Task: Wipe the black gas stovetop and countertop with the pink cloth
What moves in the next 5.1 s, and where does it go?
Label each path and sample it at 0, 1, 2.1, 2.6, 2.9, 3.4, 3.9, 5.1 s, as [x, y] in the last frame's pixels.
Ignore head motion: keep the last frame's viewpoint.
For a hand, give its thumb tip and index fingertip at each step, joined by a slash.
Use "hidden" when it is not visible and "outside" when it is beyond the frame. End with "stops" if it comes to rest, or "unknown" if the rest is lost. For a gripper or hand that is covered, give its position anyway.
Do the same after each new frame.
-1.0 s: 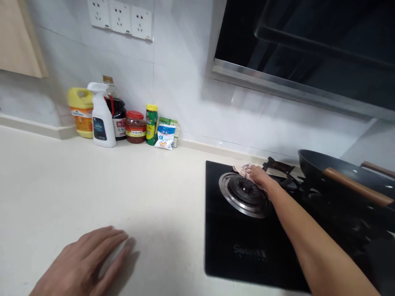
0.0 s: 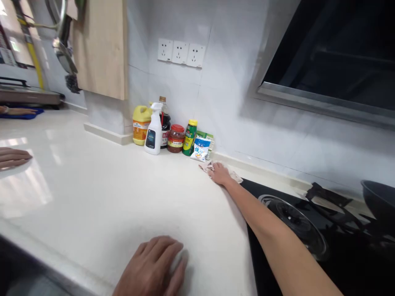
pink cloth: [220, 172] [225, 294] [222, 274] [215, 287] [220, 280] [212, 276] [224, 282] outside
right hand: [210, 171]/[213, 164] outside/[211, 247] outside [214, 236]/[201, 223] [203, 246]/[200, 250] [208, 243]/[202, 246] [199, 248]/[194, 237] outside/[244, 282]

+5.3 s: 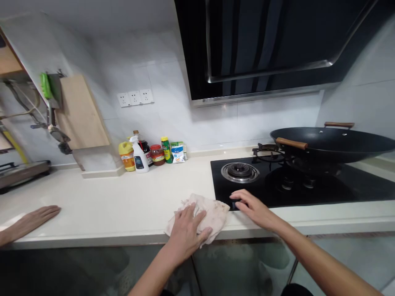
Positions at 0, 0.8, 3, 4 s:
pink cloth: [197, 218] [213, 221] [198, 181] [161, 200]
left hand: [208, 230]/[205, 212] [238, 234]/[235, 212] [212, 177]/[207, 172] [174, 192]/[168, 187]
right hand: [237, 203]/[231, 200] [263, 204]/[261, 197] unknown

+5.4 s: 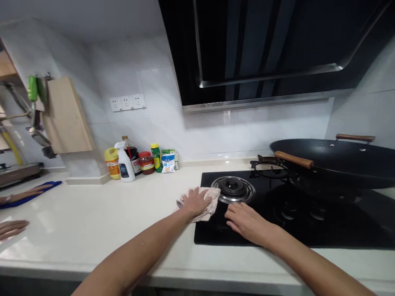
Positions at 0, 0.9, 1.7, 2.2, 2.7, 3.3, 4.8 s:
pink cloth: [200, 203] [234, 171] [275, 187] [282, 187] [266, 196] [240, 229] [207, 178]
left hand: [212, 197]/[208, 190] [247, 168]/[239, 165] [295, 191]/[288, 183] [301, 192]/[297, 183] [284, 201]/[281, 192] [263, 240]/[259, 219] [221, 175]/[214, 171]
right hand: [230, 221]/[229, 222] [228, 221]/[229, 219] [228, 221]/[224, 214] [226, 225]/[219, 206] [305, 235]/[291, 232] [340, 231]/[339, 225] [339, 234]/[340, 227]

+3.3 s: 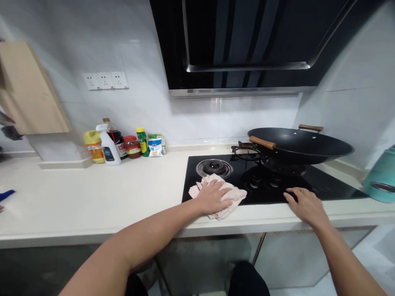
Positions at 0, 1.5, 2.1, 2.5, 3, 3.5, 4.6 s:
pink cloth: [217, 197] [192, 162] [209, 155] [218, 156] [231, 160] [235, 171] [201, 179]
left hand: [233, 201]/[232, 189] [204, 159]/[198, 156] [219, 157]/[214, 151] [234, 156]/[227, 153] [248, 164]/[243, 163] [246, 178]/[244, 175] [215, 177]/[205, 176]

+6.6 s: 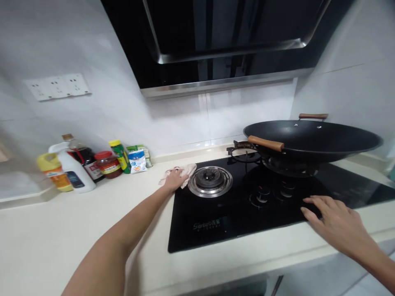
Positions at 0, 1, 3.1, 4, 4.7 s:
pink cloth: [179, 175] [245, 252] [263, 181] [294, 181] [292, 227]
left hand: [188, 175]/[183, 170] [232, 286]/[234, 238] [192, 220]/[197, 215] [193, 220]/[198, 215] [195, 220]/[200, 213]
right hand: [305, 209]/[305, 202] [222, 256]/[220, 218] [275, 197]/[259, 178] [278, 175]/[286, 174] [273, 202]/[281, 213]

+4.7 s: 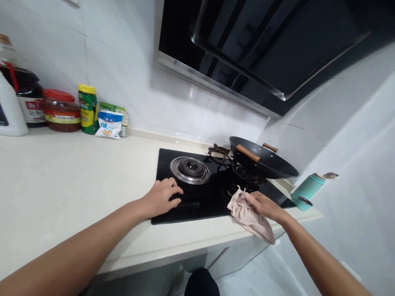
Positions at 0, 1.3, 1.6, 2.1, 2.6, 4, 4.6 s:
pink cloth: [249, 215] [241, 194] [238, 190] [219, 176] hidden [263, 204] [244, 187]
right hand: [243, 196]/[243, 206] [232, 164]/[226, 169] [225, 160]/[219, 168] [208, 159]/[204, 164] unknown

